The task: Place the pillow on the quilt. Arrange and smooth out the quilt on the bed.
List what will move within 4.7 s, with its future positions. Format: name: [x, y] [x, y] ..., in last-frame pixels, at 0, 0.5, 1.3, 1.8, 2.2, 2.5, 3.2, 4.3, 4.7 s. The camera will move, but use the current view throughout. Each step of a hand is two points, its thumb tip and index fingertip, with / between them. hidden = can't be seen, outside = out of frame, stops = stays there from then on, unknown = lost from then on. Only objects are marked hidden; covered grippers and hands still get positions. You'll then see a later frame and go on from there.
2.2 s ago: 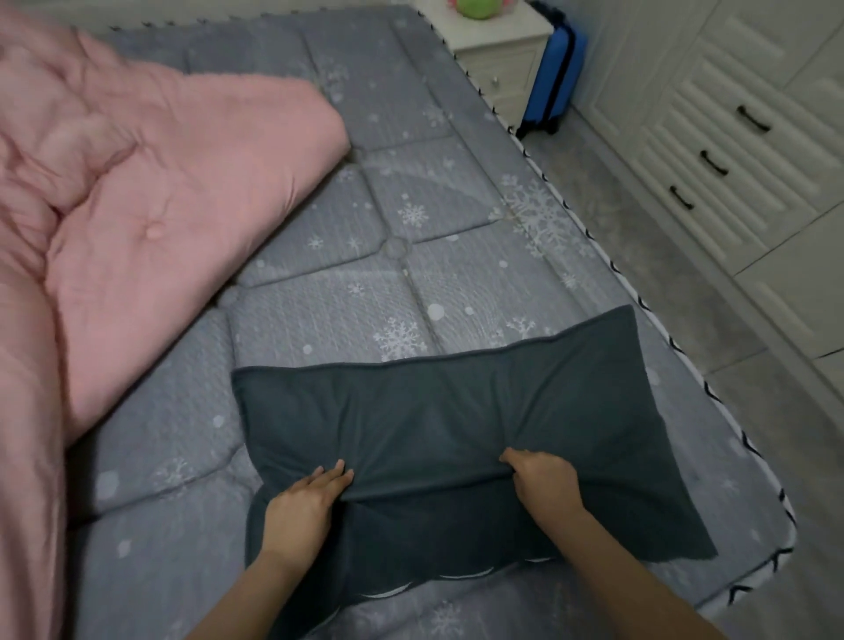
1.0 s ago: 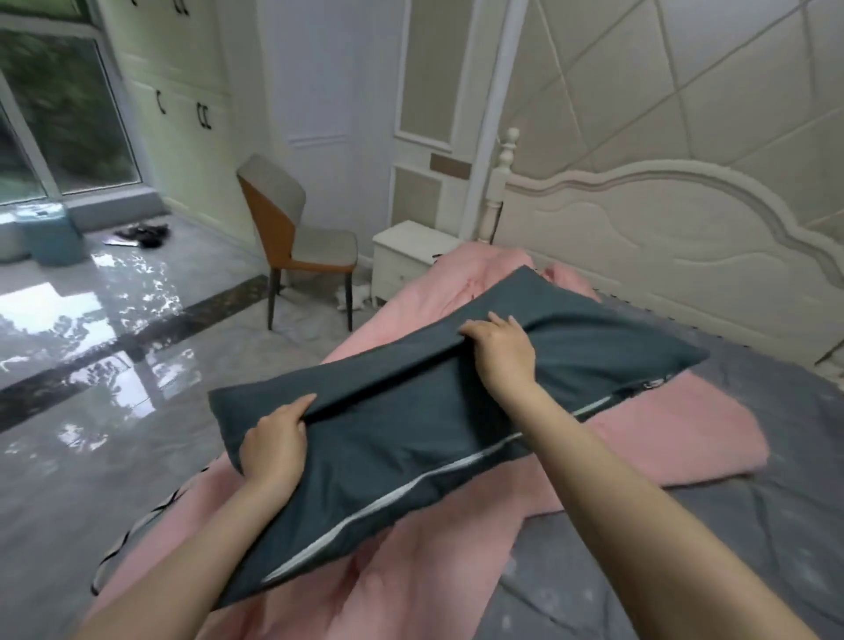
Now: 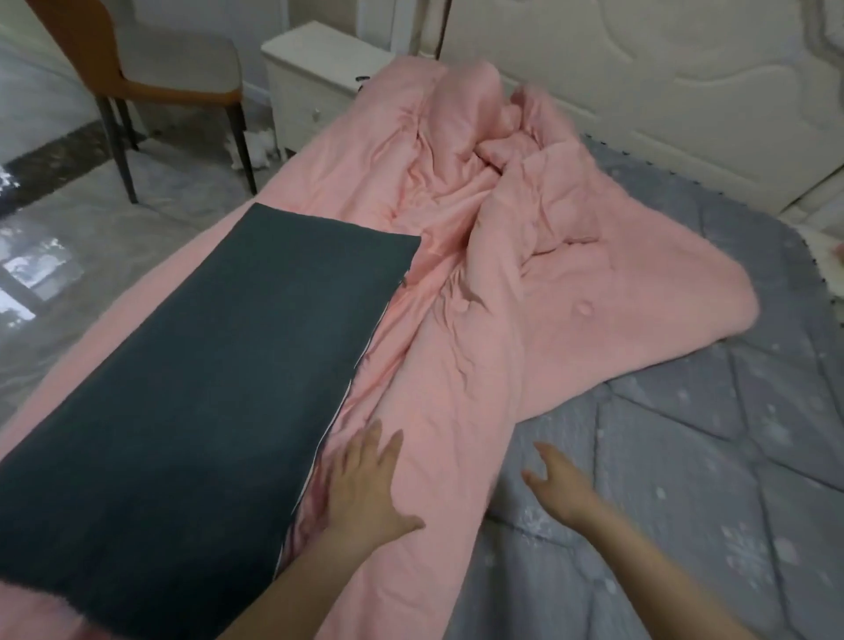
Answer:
pink quilt: [455, 343] [457, 348] [489, 374] [562, 516] [569, 489] [569, 489] [603, 469] [691, 541] outside
left hand: [428, 513]/[397, 422] [413, 522]/[404, 450] [455, 603]/[450, 568] outside outside outside outside outside outside
right hand: [522, 470]/[538, 440] [493, 358]/[524, 354] [736, 551]/[729, 544] outside outside outside outside outside outside

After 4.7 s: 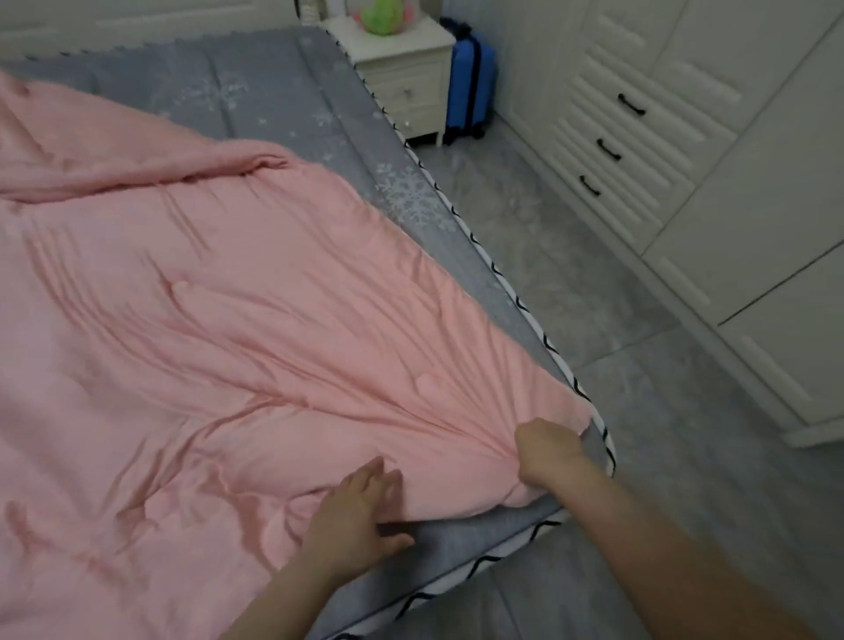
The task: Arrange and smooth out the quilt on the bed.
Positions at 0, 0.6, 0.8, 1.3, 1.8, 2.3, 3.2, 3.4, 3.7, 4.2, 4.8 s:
pink quilt: [211, 343] [268, 365] [280, 386] [118, 179] stops
left hand: [412, 542]/[399, 465] [484, 495]/[462, 495] [549, 530]/[545, 519] [630, 441]/[607, 433] outside outside outside outside outside outside outside
right hand: [529, 456]/[524, 440] [603, 415]/[595, 418] [656, 444]/[683, 456] [737, 422]/[738, 435] outside outside outside outside outside outside outside

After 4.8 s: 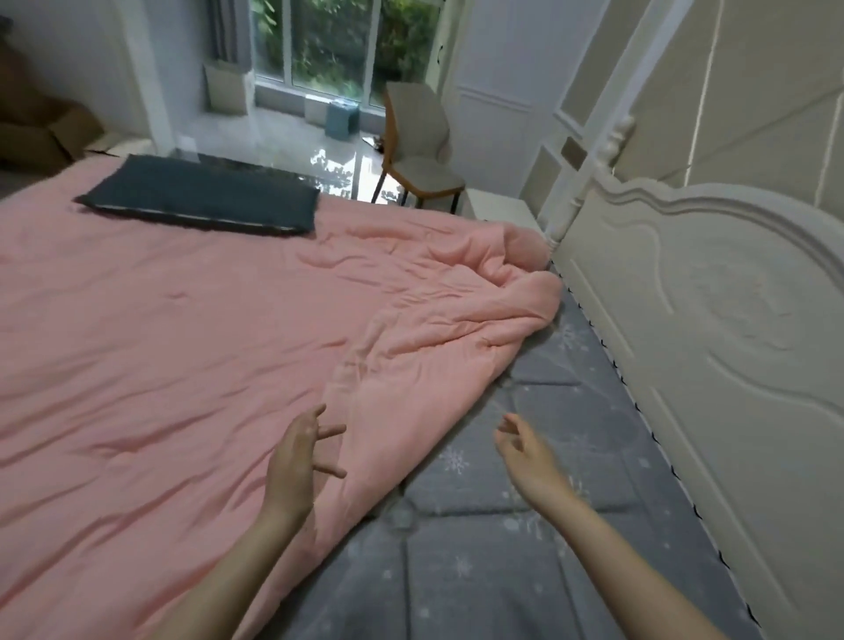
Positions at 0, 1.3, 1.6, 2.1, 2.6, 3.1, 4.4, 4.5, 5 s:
pink quilt: [211, 350] [348, 336] [351, 332] [346, 323] [353, 322] [366, 321] [454, 384] [456, 385] [425, 375]
left hand: [312, 415]/[324, 404] [351, 351]/[335, 341] [350, 351]/[334, 343] [350, 349]/[337, 344] [348, 359]/[335, 341] [348, 356]/[336, 339] [556, 506]/[553, 507] [540, 484]/[530, 479] [416, 416]/[396, 393]
right hand: [492, 437]/[498, 419] [401, 347]/[400, 327] [397, 337]/[400, 326] [397, 337]/[402, 323] [402, 323]/[399, 319] [436, 329]/[436, 313] [660, 520]/[668, 515] [631, 497]/[637, 494] [462, 415]/[470, 392]

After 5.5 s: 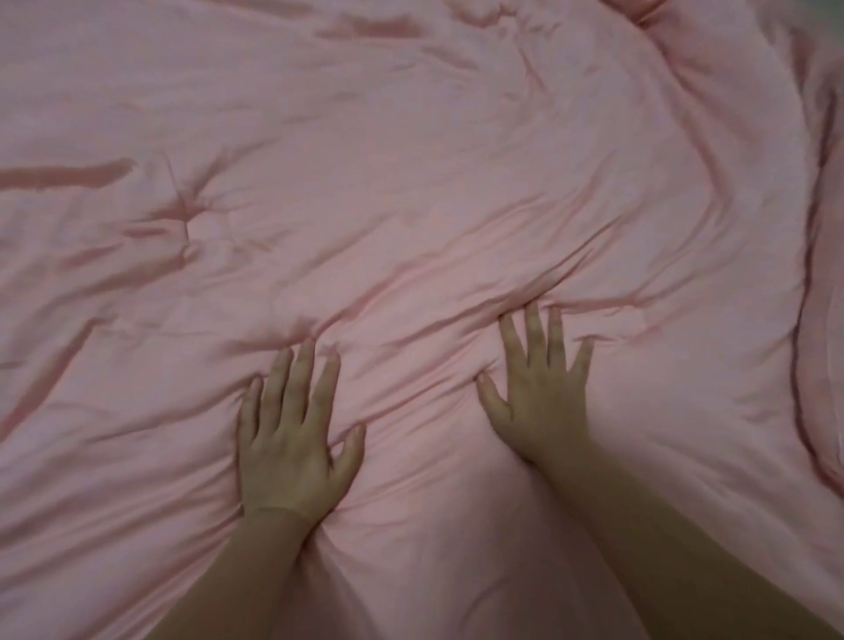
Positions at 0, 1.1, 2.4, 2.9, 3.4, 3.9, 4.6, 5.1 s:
pink quilt: [369, 277] [379, 278] [785, 307] hidden hidden hidden hidden hidden
left hand: [352, 420]/[325, 353] [352, 421]/[326, 354] [643, 524]/[578, 422] unknown
right hand: [481, 376]/[505, 325] [482, 377]/[504, 319] outside unknown

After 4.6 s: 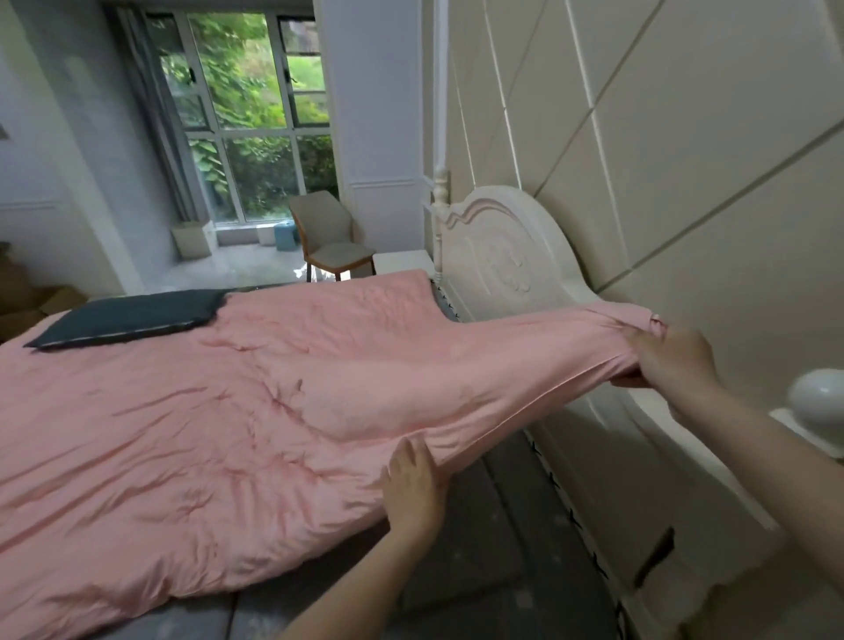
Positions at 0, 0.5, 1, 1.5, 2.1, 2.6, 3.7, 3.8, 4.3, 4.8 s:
pink quilt: [237, 422] [341, 425] [414, 465] [378, 477] [260, 475] [260, 475] [282, 515] [280, 518] [258, 505] [287, 427]
left hand: [442, 476]/[419, 437] [511, 459]/[501, 457] [657, 592]/[624, 587] outside [503, 564]/[504, 540] [173, 636]/[184, 604] outside outside outside outside
right hand: [632, 339]/[619, 328] [786, 369]/[762, 374] outside [801, 524]/[796, 534] [605, 516]/[622, 523] [345, 534]/[355, 538] outside outside outside [131, 634]/[138, 604]

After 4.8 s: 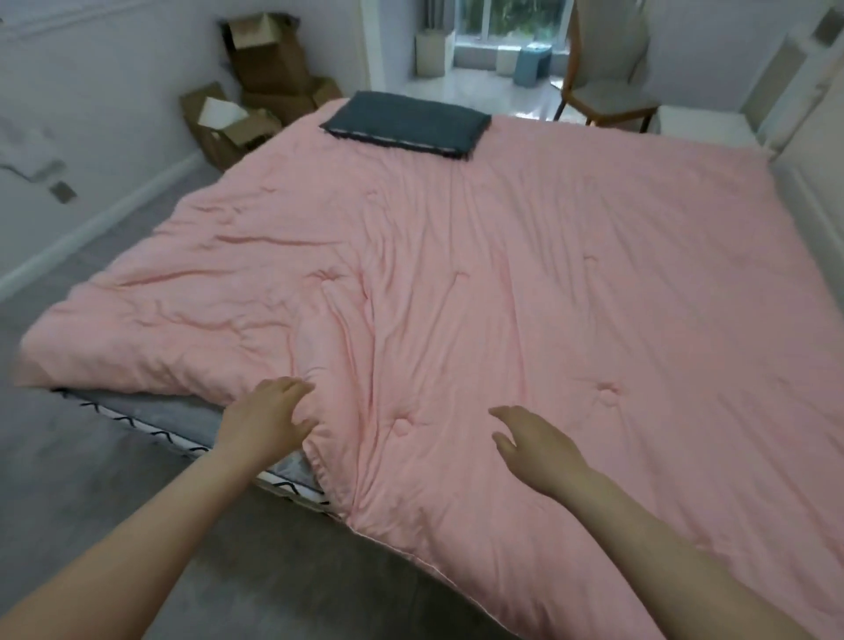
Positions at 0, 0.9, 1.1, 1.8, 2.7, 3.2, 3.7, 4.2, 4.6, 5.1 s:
pink quilt: [481, 284] [481, 284] [481, 284] [481, 284] [296, 291] [273, 292] [225, 278] [227, 278] [200, 233] [200, 233]
left hand: [316, 424]/[310, 386] outside outside outside/[10, 285] [53, 377]/[68, 364] [5, 366]/[23, 356] outside outside outside outside
right hand: [495, 429]/[489, 401] [38, 241]/[51, 227] [64, 230]/[75, 221] [120, 284]/[143, 281] [89, 386]/[115, 358] [54, 394]/[65, 398] outside outside outside outside

